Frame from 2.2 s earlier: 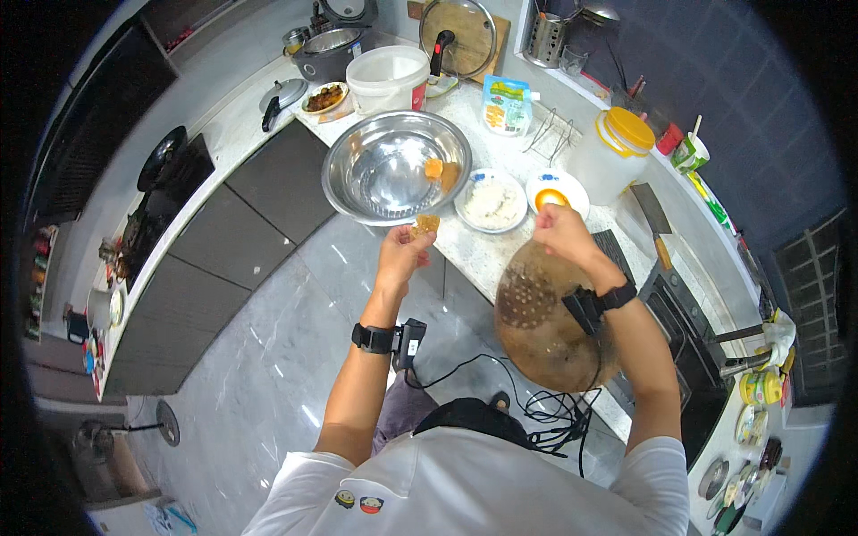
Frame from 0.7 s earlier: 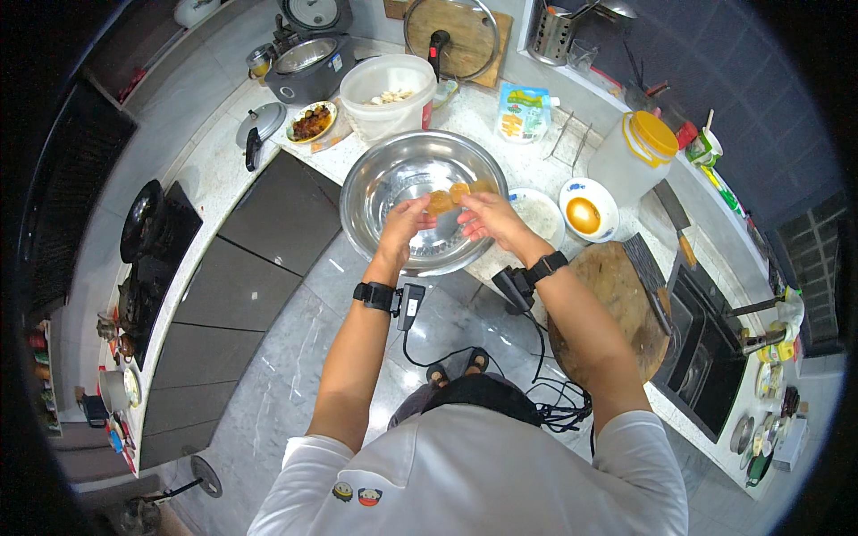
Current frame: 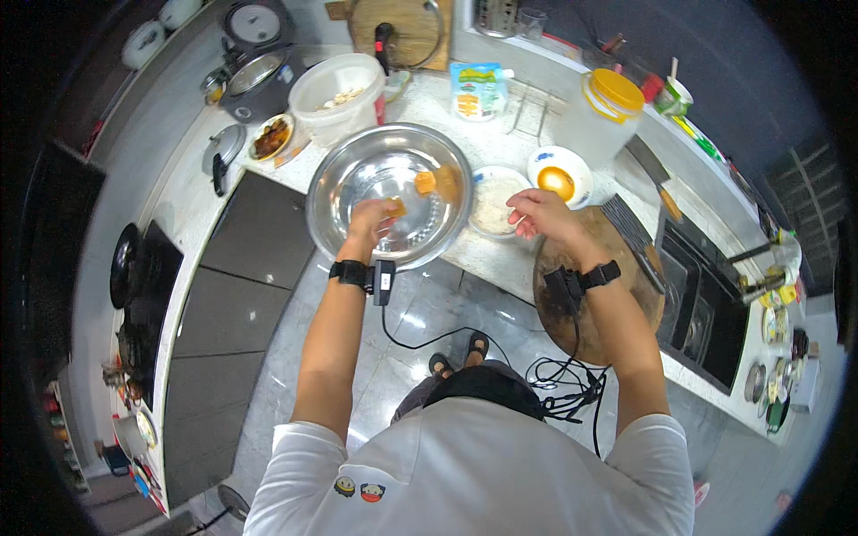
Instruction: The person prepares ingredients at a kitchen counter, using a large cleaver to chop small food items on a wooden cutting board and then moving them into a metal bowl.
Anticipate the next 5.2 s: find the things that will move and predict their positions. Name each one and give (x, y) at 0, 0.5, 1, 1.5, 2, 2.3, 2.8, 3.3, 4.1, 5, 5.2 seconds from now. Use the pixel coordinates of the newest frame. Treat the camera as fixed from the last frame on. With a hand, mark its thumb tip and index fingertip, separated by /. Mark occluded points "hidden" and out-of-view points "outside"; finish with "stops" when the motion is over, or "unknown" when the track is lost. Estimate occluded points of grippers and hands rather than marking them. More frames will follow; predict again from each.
cleaver with wavy patterned blade: (633, 234) (633, 234) (628, 231) (622, 229) (655, 224) (662, 227) (651, 227) (620, 239) (606, 245) (611, 235) (607, 237)
amber rock sugar chunk: (395, 208) (390, 188) (399, 168) (610, 232) (672, 260) (662, 256) (654, 257) stops
left hand: (395, 207)/(388, 202) (371, 184)/(363, 187) (368, 162)/(333, 161) (506, 217)/(498, 212) (596, 248)/(586, 250) (598, 251)/(586, 242) (591, 256)/(580, 244) stops
right hand: (512, 201)/(509, 208) (646, 241)/(639, 243) (650, 282)/(655, 272) (635, 268)/(636, 253) (672, 266)/(667, 265) (677, 267)/(673, 268) (653, 272)/(659, 263) (634, 287)/(640, 275) (622, 287)/(627, 273) stops

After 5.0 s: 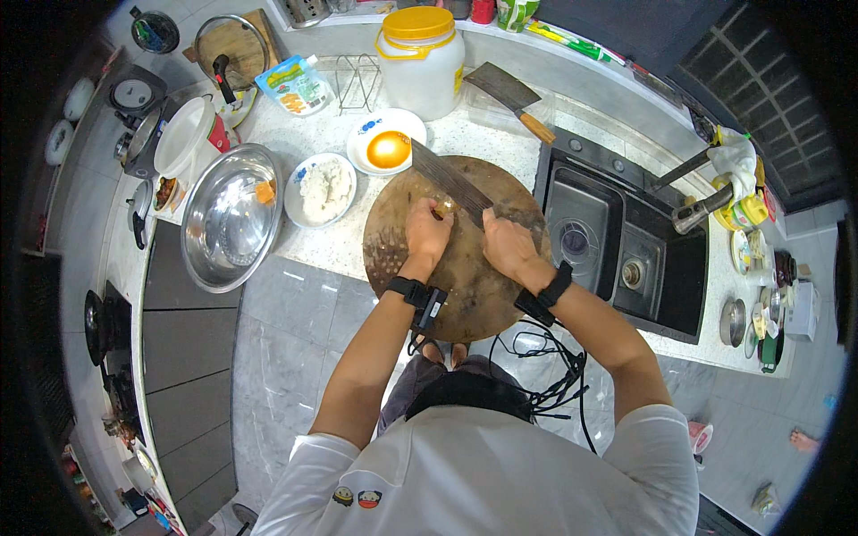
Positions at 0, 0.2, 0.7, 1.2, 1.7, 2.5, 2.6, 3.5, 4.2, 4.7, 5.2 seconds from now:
cleaver with wavy patterned blade: (457, 186) (454, 190) (464, 161) (465, 184) (501, 176) (494, 190) stops
left hand: (449, 217)/(435, 208) (449, 218)/(434, 208) (448, 217)/(432, 208) (447, 217)/(432, 204) (405, 263)/(395, 252) (399, 266)/(396, 262) (384, 256)/(381, 251) (399, 243)/(399, 246) (429, 240)/(421, 236) (437, 236)/(429, 240) (334, 218)/(336, 215)
right hand: (492, 237)/(491, 213) (491, 237)/(489, 218) (491, 225)/(492, 211) (497, 236)/(497, 213) (508, 229)/(519, 221) (511, 232)/(520, 217) (513, 234)/(522, 219) (447, 225)/(442, 224) (456, 223)/(454, 216) (454, 223)/(451, 208) (370, 227)/(379, 214)

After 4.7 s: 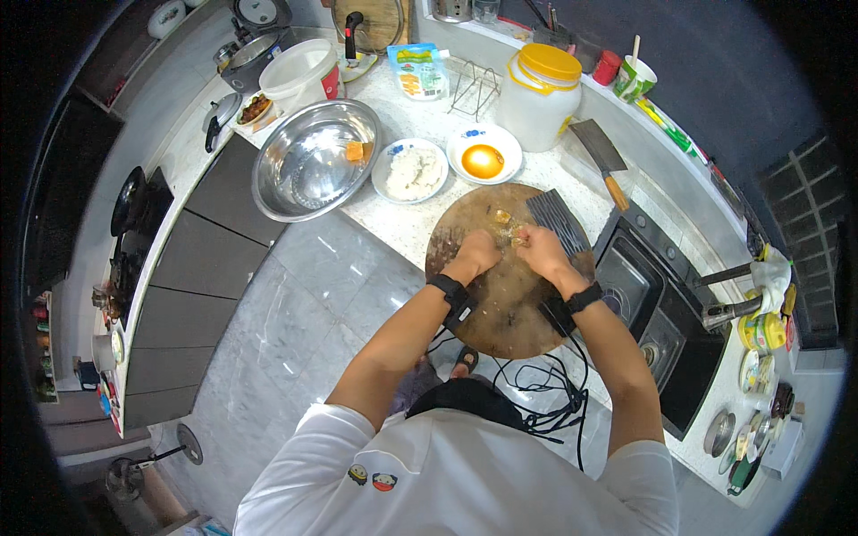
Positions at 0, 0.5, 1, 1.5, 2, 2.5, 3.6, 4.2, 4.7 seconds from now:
left hand: (496, 254)/(487, 255) (420, 199)/(421, 197) (311, 162)/(306, 157) (352, 163)/(353, 155) (483, 261)/(482, 249) (494, 259)/(490, 253) (330, 175)/(330, 174) (304, 176)/(303, 165) (427, 216)/(431, 195)
right hand: (519, 247)/(520, 233) (454, 218)/(464, 212) (320, 173)/(332, 178) (413, 204)/(420, 203) (537, 245)/(543, 236) (524, 235)/(523, 221) (484, 213)/(497, 207) (337, 176)/(353, 169) (538, 260)/(547, 256)

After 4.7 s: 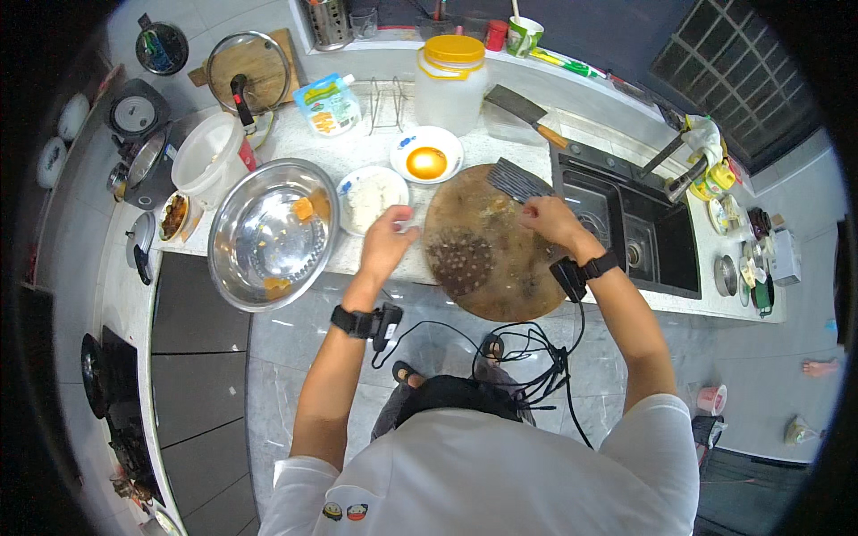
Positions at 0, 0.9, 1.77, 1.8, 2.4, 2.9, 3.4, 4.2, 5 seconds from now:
cleaver with wavy patterned blade: (523, 184) (515, 193) (520, 181) (520, 180) (514, 178) (513, 177) (534, 180) (511, 194) (508, 199)
amber rock sugar chunk: (488, 208) (475, 201) (475, 220) (476, 219) (419, 217) (314, 251) (476, 216) (491, 217) (494, 219)
left hand: (417, 231)/(408, 212) (475, 211)/(471, 200) (466, 211)/(460, 214) (465, 210)/(460, 214) (407, 222)/(405, 211) (308, 249)/(305, 247) (478, 213)/(470, 214) (491, 221)/(481, 223) (491, 220)/(482, 221)
right hand: (526, 221)/(529, 215) (544, 231)/(540, 225) (560, 221)/(553, 215) (562, 221)/(555, 218) (560, 219)/(549, 212) (550, 225)/(546, 221) (566, 236)/(564, 221) (558, 228)/(555, 220) (548, 232)/(551, 222)

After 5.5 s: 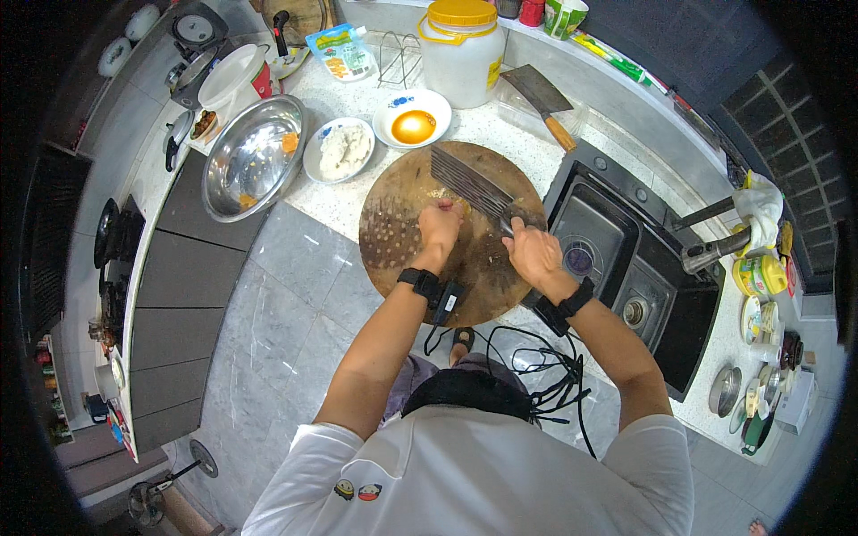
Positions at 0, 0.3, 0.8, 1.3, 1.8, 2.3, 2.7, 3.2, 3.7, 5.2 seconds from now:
cleaver with wavy patterned blade: (476, 189) (477, 189) (475, 189) (494, 169) (509, 171) (477, 184) (471, 185) (482, 170) (481, 176) (507, 190)
left hand: (457, 205)/(450, 205) (458, 205)/(450, 205) (458, 204)/(449, 204) (459, 206)/(445, 200) (470, 206)/(455, 194) (463, 208)/(445, 196) (462, 206)/(445, 199) (462, 206)/(445, 199) (467, 206)/(446, 197) (275, 173)/(276, 179)
right hand: (508, 240)/(520, 231) (507, 237)/(519, 231) (504, 240)/(516, 230) (518, 228)/(531, 216) (529, 231)/(542, 223) (507, 236)/(519, 227) (505, 236)/(516, 227) (508, 230)/(519, 221) (509, 235)/(521, 224) (513, 250)/(532, 234)

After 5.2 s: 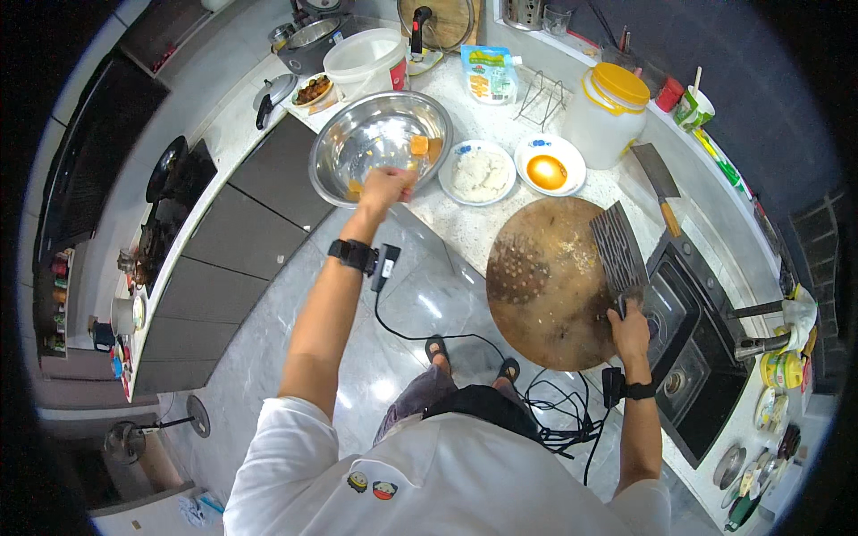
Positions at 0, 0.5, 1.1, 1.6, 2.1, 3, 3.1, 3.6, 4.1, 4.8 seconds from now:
cleaver with wavy patterned blade: (619, 257) (625, 263) (634, 257) (633, 251) (647, 255) (643, 255) (642, 256) (623, 288) (615, 300) (605, 291)
left hand: (414, 174)/(409, 180) (372, 152)/(363, 145) (411, 168)/(409, 140) (551, 255)/(547, 240) (558, 255)/(555, 245) (571, 250)/(573, 244) (550, 237)/(552, 231) (525, 259)/(521, 254) (530, 264)/(527, 262) (559, 250)/(556, 250)
right hand: (613, 312)/(629, 301) (611, 321)/(628, 309) (624, 315)/(638, 308) (628, 307)/(638, 298) (642, 313)/(651, 302) (636, 316)/(642, 308) (637, 312)/(643, 307) (628, 346)/(631, 342) (626, 352)/(628, 355) (618, 342)/(621, 343)

